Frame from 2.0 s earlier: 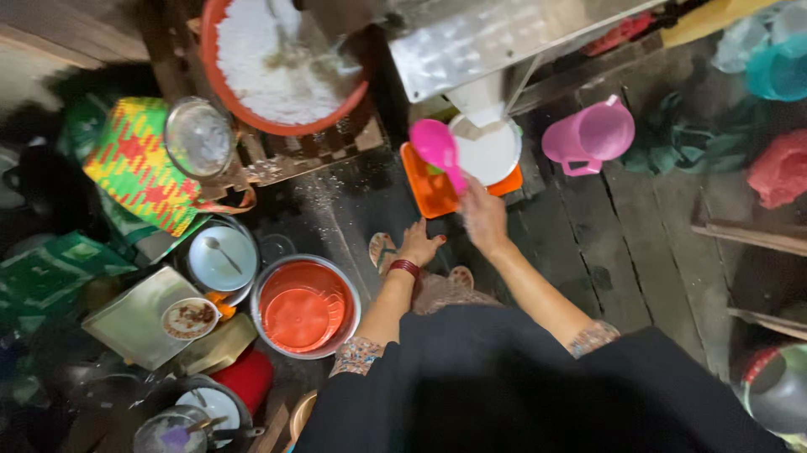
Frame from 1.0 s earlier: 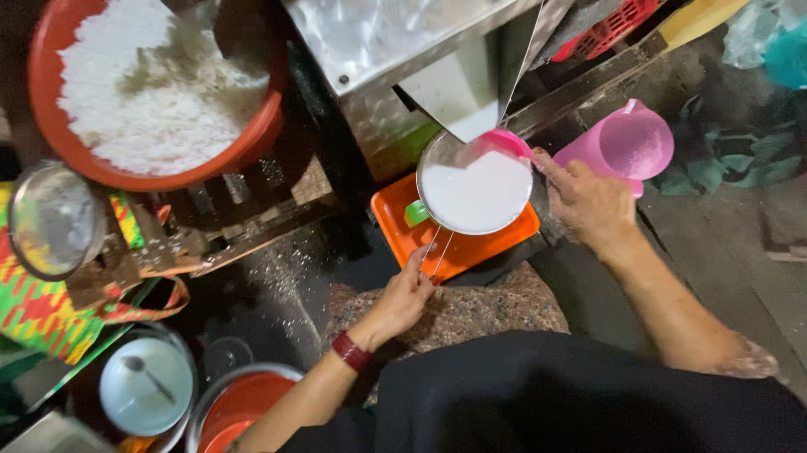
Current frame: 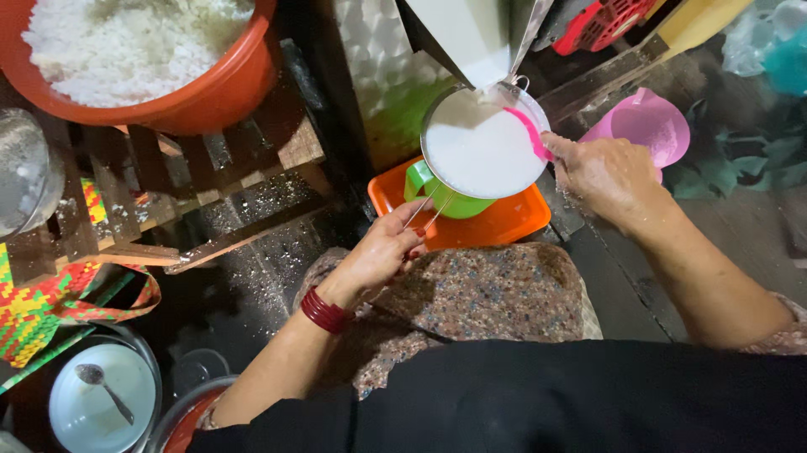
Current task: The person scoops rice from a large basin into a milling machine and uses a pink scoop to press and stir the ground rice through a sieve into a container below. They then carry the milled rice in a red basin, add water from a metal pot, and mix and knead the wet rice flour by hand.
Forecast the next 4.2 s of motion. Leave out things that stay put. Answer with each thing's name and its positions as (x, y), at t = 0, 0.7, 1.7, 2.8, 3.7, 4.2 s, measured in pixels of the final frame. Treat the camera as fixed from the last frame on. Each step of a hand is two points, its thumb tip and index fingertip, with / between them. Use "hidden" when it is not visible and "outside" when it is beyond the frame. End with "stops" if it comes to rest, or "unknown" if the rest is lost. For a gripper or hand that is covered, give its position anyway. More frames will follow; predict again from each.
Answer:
pink plastic scoop: (531, 131) (523, 161) (507, 122) (529, 115) (532, 144) (525, 104)
left hand: (419, 237)/(433, 200) (418, 228)/(433, 197) (415, 226)/(432, 194) (419, 227)/(434, 193) (419, 226)/(433, 190) (427, 212)/(440, 211)
right hand: (558, 164)/(544, 141) (541, 164)/(517, 148) (545, 158)/(534, 133) (565, 138)/(546, 122) (552, 154)/(537, 134) (573, 141)/(556, 110)

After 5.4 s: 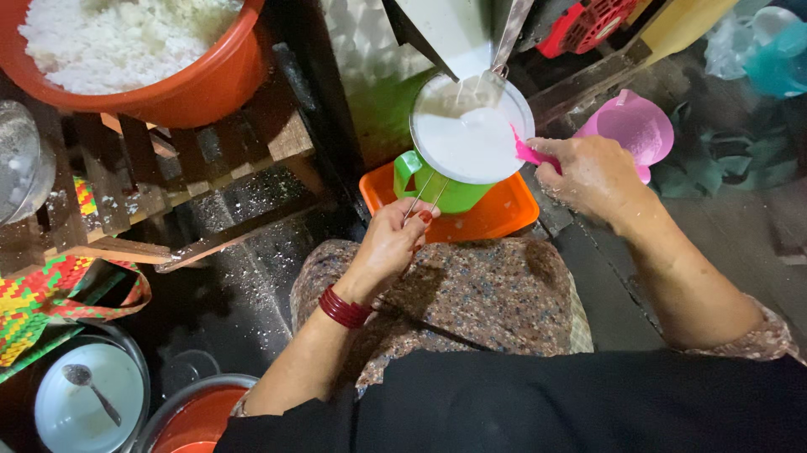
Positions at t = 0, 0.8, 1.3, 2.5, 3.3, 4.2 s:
pink plastic scoop: (525, 150) (508, 153) (513, 116) (523, 147) (512, 126) (520, 134)
right hand: (546, 168)/(530, 145) (528, 162)/(511, 142) (550, 154)/(540, 127) (544, 157)/(533, 135) (551, 155)/(541, 131) (553, 152)/(540, 131)

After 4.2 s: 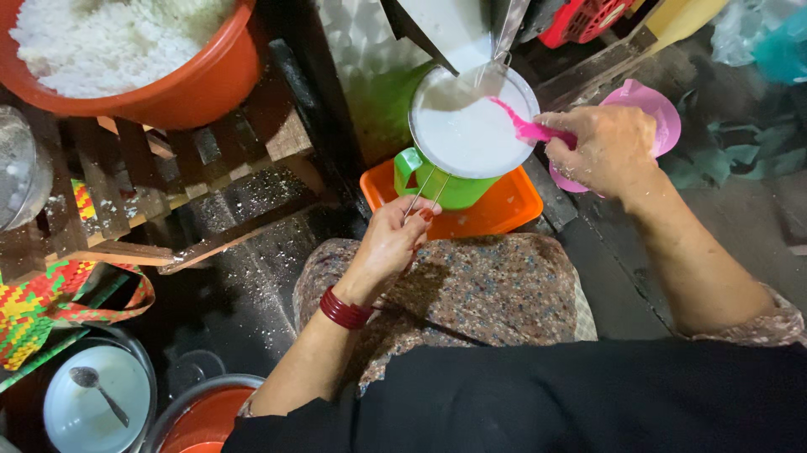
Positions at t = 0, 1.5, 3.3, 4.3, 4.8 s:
pink plastic scoop: (522, 126) (508, 100) (513, 110) (505, 111) (506, 102)
left hand: (426, 215)/(438, 213) (422, 224)/(435, 214) outside unknown
right hand: (556, 144)/(543, 122) (560, 136)/(546, 115) (551, 140)/(544, 118) (563, 155)/(552, 126) (573, 166)/(545, 122)

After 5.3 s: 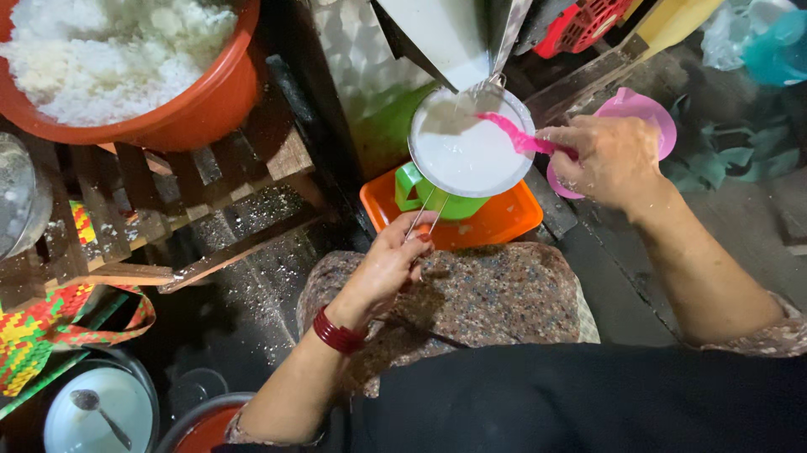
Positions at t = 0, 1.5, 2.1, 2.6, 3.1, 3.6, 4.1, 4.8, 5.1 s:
pink plastic scoop: (516, 135) (508, 110) (507, 157) (502, 112) (520, 144) (496, 168) (492, 116) (488, 111) (507, 126)
left hand: (428, 243)/(437, 217) (409, 230)/(422, 220) (414, 228)/(422, 221) (412, 231)/(422, 222) stops
right hand: (559, 157)/(545, 135) (560, 151)/(544, 126) (534, 172)/(525, 149) (564, 160)/(547, 127) (554, 174)/(545, 147) (516, 177)/(508, 156) (542, 150)/(530, 131) (576, 129)/(539, 112) (550, 158)/(537, 136)

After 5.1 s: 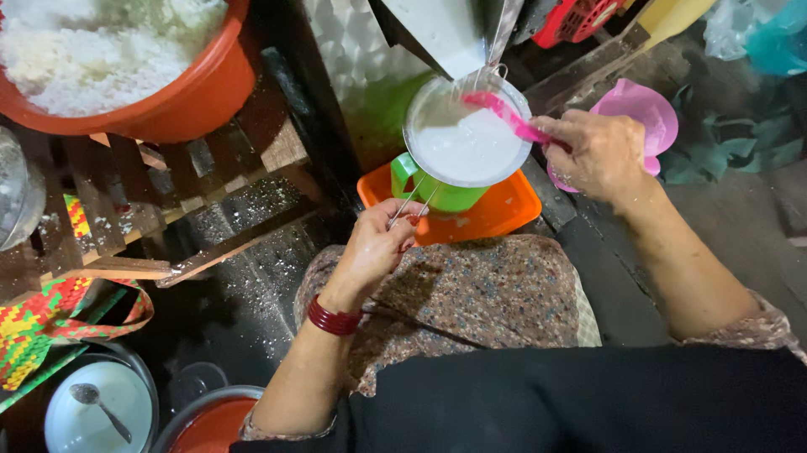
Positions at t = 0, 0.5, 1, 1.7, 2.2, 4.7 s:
pink plastic scoop: (506, 115) (503, 122) (505, 96) (496, 118) (492, 117) (499, 104)
left hand: (412, 227)/(425, 212) (410, 228)/(421, 213) (412, 227)/(423, 214) (410, 228)/(421, 213) (409, 224)/(421, 211) outside
right hand: (550, 146)/(536, 124) (545, 152)/(537, 127) (554, 137)/(538, 109) (541, 159)/(533, 137) (527, 147)/(516, 121) (575, 150)/(547, 117)

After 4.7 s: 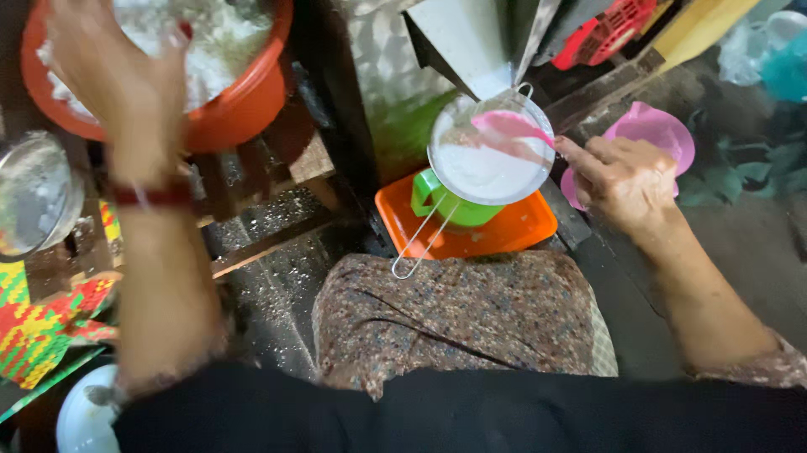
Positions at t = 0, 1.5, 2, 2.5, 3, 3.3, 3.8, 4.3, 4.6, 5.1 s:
pink plastic scoop: (514, 127) (497, 145) (520, 159) (502, 138) (494, 154) (508, 135) (522, 132) (519, 144) (518, 160) (496, 161)
left hand: (187, 30)/outside (425, 240)/(440, 228) (432, 242)/(446, 228) (426, 244)/(440, 230) stops
right hand: (588, 172)/(562, 141) (561, 162)/(529, 146) (550, 190)/(543, 172) (562, 171)/(547, 151) (520, 175)/(508, 158) (543, 154)/(525, 134) (560, 149)/(545, 129) (574, 162)/(554, 142) (560, 181)/(542, 162) (541, 185)/(521, 161)

